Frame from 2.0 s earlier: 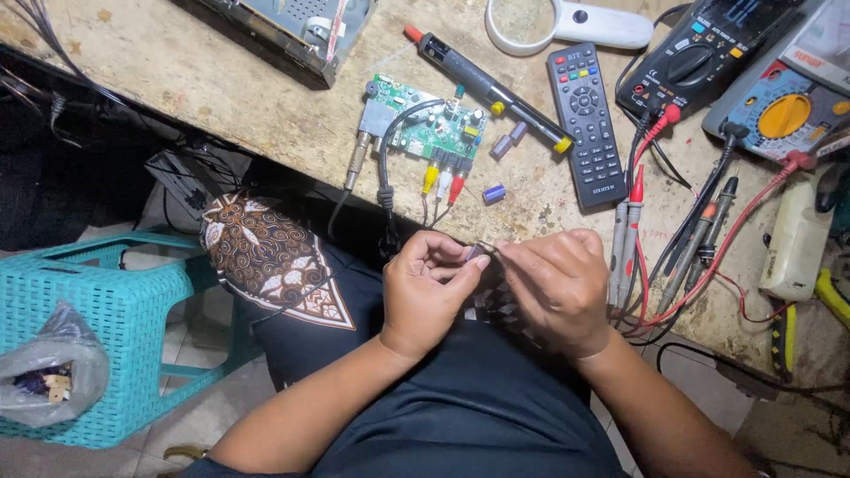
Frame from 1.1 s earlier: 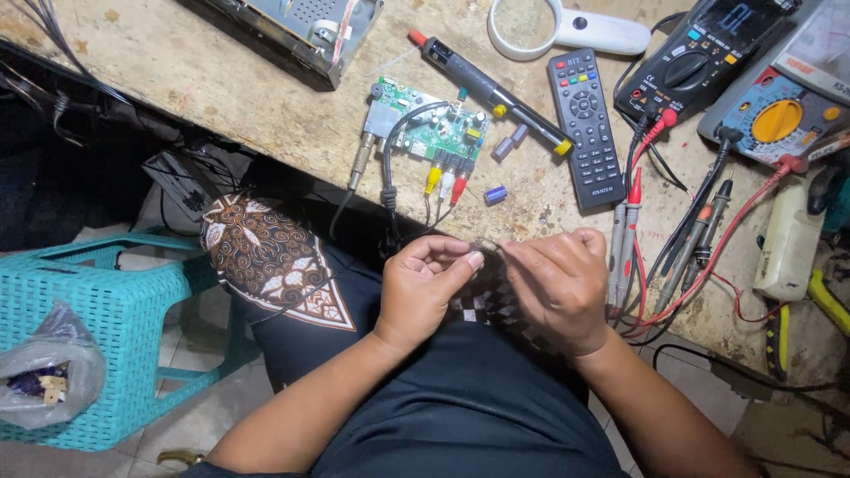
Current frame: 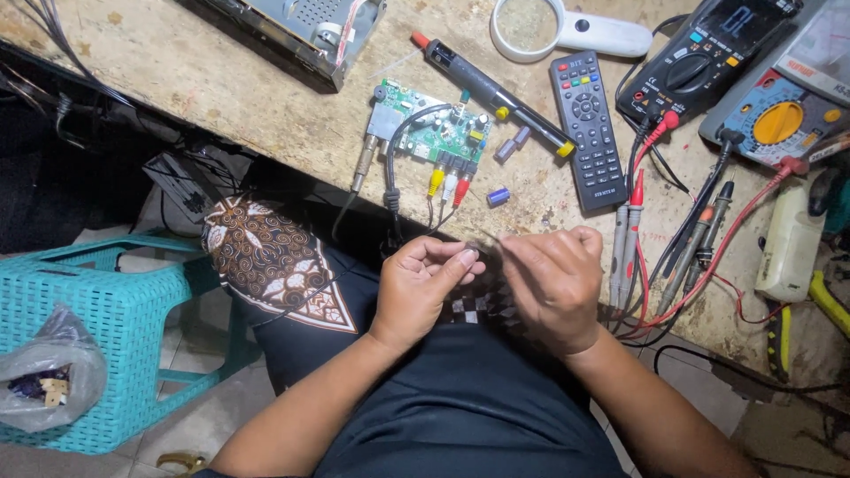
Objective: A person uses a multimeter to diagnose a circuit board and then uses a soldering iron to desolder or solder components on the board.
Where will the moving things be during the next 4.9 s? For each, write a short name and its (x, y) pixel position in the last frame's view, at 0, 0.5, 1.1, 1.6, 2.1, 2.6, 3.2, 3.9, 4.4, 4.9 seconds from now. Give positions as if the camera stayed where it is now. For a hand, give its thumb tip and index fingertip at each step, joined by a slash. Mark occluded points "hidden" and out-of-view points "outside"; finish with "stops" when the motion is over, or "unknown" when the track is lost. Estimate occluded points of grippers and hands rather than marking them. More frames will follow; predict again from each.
small dark capacitor: (471, 247) (467, 248) (471, 251) (470, 248) (473, 255) (480, 260) (482, 278) (157, 322) (457, 171) (608, 54)
flat metal cutter blade: (491, 238) (481, 247) (487, 250) (489, 247) (498, 244) (495, 263) (482, 268) (468, 272) (459, 234) (578, 124)
left hand: (473, 255)/(466, 246) (465, 252)/(462, 246) (470, 259)/(461, 248) (471, 258)/(463, 246) (475, 265)/(465, 254) (479, 268)/(470, 258) (477, 282)/(482, 271) (171, 333)/(146, 324) (456, 184)/(437, 171) (609, 66)/(609, 28)
right hand: (503, 249)/(502, 242) (490, 255)/(486, 246) (495, 260)/(495, 251) (504, 257)/(503, 247) (511, 256)/(510, 246) (512, 269)/(505, 259) (494, 294)/(489, 272) (479, 238)/(481, 223) (474, 161)/(462, 151) (629, 42)/(605, 46)

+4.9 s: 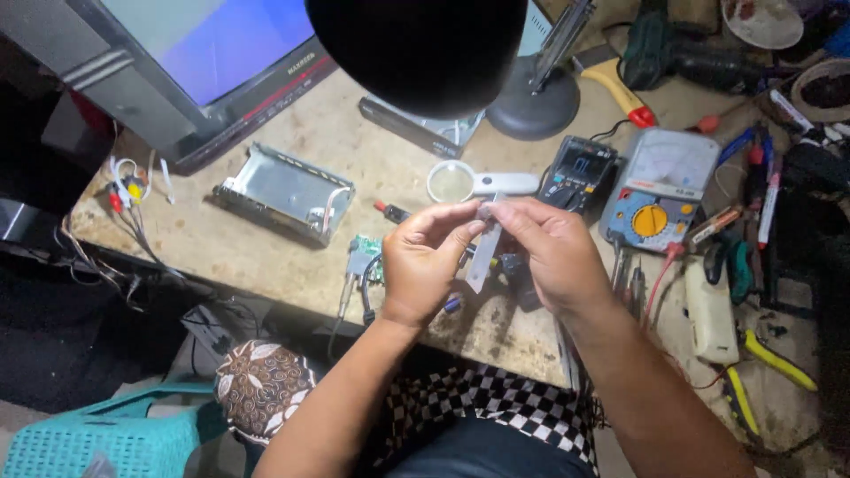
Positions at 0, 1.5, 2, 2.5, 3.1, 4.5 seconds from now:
small dark capacitor: (485, 212) (472, 244) (468, 257) (370, 291) (239, 350) hidden
flat metal cutter blade: (483, 255) (478, 283) (477, 275) (465, 295) (499, 292) (520, 327)
left hand: (484, 221)/(476, 201) (475, 248)/(467, 242) (471, 261)/(462, 255) (372, 298)/(360, 291) (246, 353)/(240, 356) (451, 275)/(445, 264)
right hand: (497, 203)/(486, 206) (483, 240)/(472, 243) (481, 240)/(481, 241) (477, 278)/(473, 264) (508, 276)/(505, 261) (521, 311)/(505, 297)

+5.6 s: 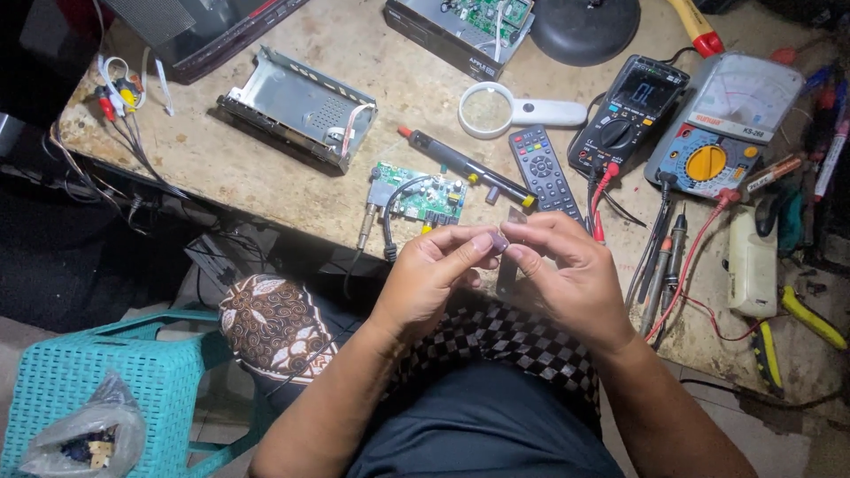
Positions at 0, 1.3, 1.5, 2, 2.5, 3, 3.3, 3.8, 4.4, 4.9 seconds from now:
small purple-gray capacitor: (499, 242) (504, 235) (502, 234) (500, 250) (494, 269) (486, 281) stops
left hand: (488, 238)/(495, 228) (490, 231)/(492, 222) (488, 230)/(491, 223) (500, 243)/(496, 225) (490, 268)/(495, 253) (483, 282)/(478, 260) (481, 288)/(479, 269) (482, 273)/(485, 262) stops
right hand: (510, 245)/(502, 225) (512, 243)/(503, 233) (509, 243)/(499, 236) (503, 257)/(497, 240) (496, 278)/(496, 251) (488, 293)/(485, 268) (484, 298)/(482, 275) (493, 287)/(497, 280) (502, 300)/(497, 257) (494, 292)/(504, 274)

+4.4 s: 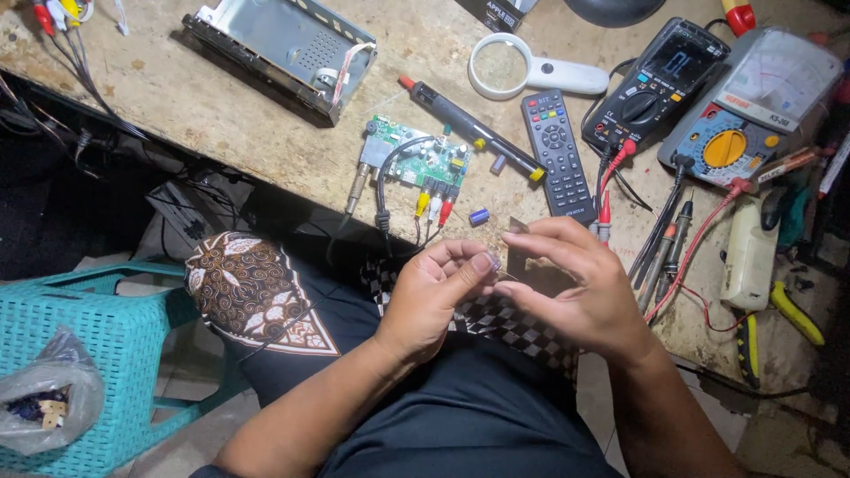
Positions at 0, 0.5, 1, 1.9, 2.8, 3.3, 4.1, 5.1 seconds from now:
small purple-gray capacitor: (493, 262) (487, 259) (487, 270) (486, 265) (483, 279) stops
flat metal cutter blade: (517, 255) (519, 247) (516, 253) (521, 256) (499, 271) (503, 266) (511, 257) (489, 266)
left hand: (486, 256)/(484, 250) (484, 256)/(483, 244) (487, 269)/(482, 255) (482, 263)/(475, 262) (489, 287)/(477, 277) (490, 288)/(478, 276) (481, 278)/(478, 273) (480, 280)/(476, 274)
right hand: (505, 282)/(506, 237) (497, 273)/(510, 255) (507, 271)/(506, 264) (518, 267)/(536, 240) (508, 275)/(507, 271) (511, 267)/(508, 261) (517, 263)/(516, 258) (498, 271)/(496, 261)

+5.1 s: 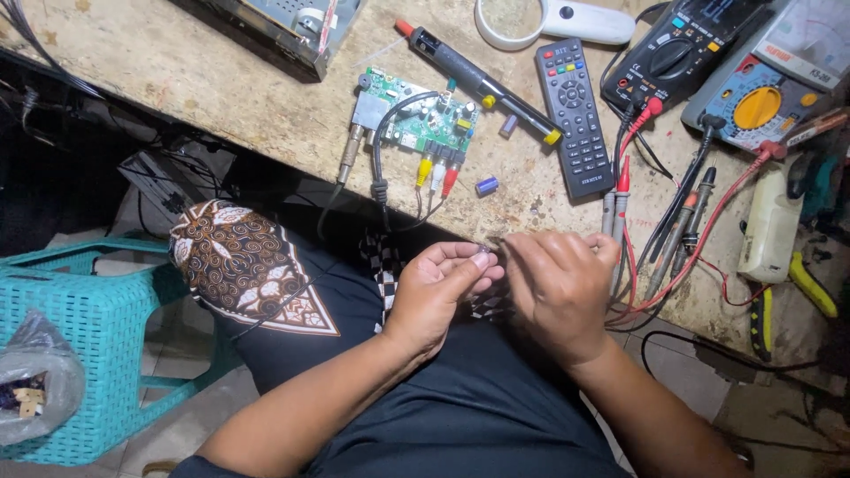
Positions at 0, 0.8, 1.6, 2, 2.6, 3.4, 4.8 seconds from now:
flat metal cutter blade: (497, 242) (520, 233) (501, 247) (532, 223) (505, 244) (501, 247) (505, 232)
left hand: (486, 256)/(480, 249) (492, 263)/(481, 251) (495, 264)/(480, 251) (496, 264)/(481, 249) (488, 257)/(481, 249) (472, 251)/(481, 252) (467, 248)/(480, 253)
right hand: (507, 247)/(505, 236) (527, 239)/(525, 233) (507, 253)/(506, 247) (542, 229)/(539, 223) (512, 252)/(512, 244) (509, 251)/(507, 246) (506, 239)/(507, 234)

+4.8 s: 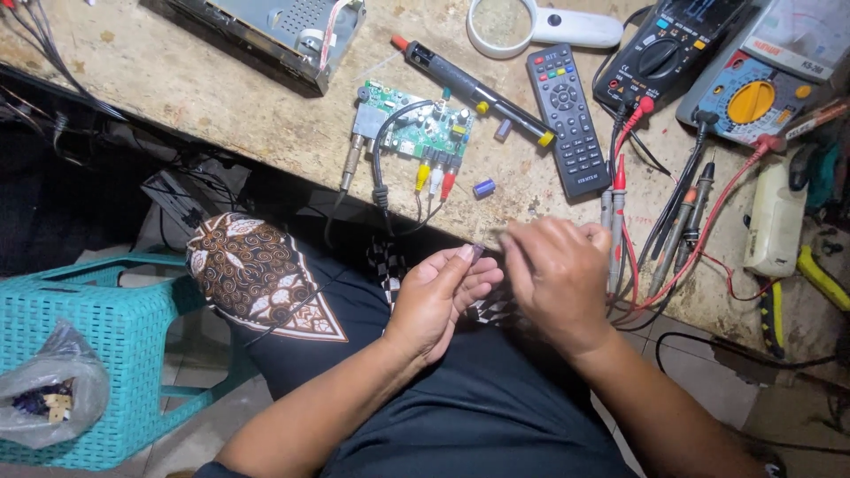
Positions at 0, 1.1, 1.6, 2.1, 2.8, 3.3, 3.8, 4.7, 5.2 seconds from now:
small purple-gray capacitor: (475, 252) (484, 250) (486, 252) (481, 249) (485, 258) (509, 235) (536, 216) (539, 208) (539, 208)
flat metal cutter blade: (502, 232) (516, 235) (495, 242) (514, 235) (537, 226) (765, 195) (740, 236) stops
gray multimeter probe with red tip: (618, 219) (618, 219) (618, 219) (618, 219) (618, 219) (618, 219) (626, 224) (564, 306) (608, 230)
gray multimeter probe with black tip: (606, 214) (606, 214) (606, 214) (606, 214) (606, 214) (606, 214) (616, 222) (552, 313) (458, 244)
left hand: (467, 249)/(480, 255) (481, 255)/(479, 252) (489, 260)/(482, 252) (492, 263)/(481, 252) (487, 267)/(491, 270) (509, 245)/(505, 253) (526, 222)/(541, 204) (551, 307)/(564, 288) (498, 221)/(487, 209)
right hand: (503, 239)/(504, 234) (524, 245)/(520, 237) (505, 250)/(503, 242) (516, 243)/(517, 236) (540, 236)/(540, 230) (753, 199)/(792, 177) (610, 235)/(623, 225) (532, 332)/(560, 287) (564, 237)/(596, 201)

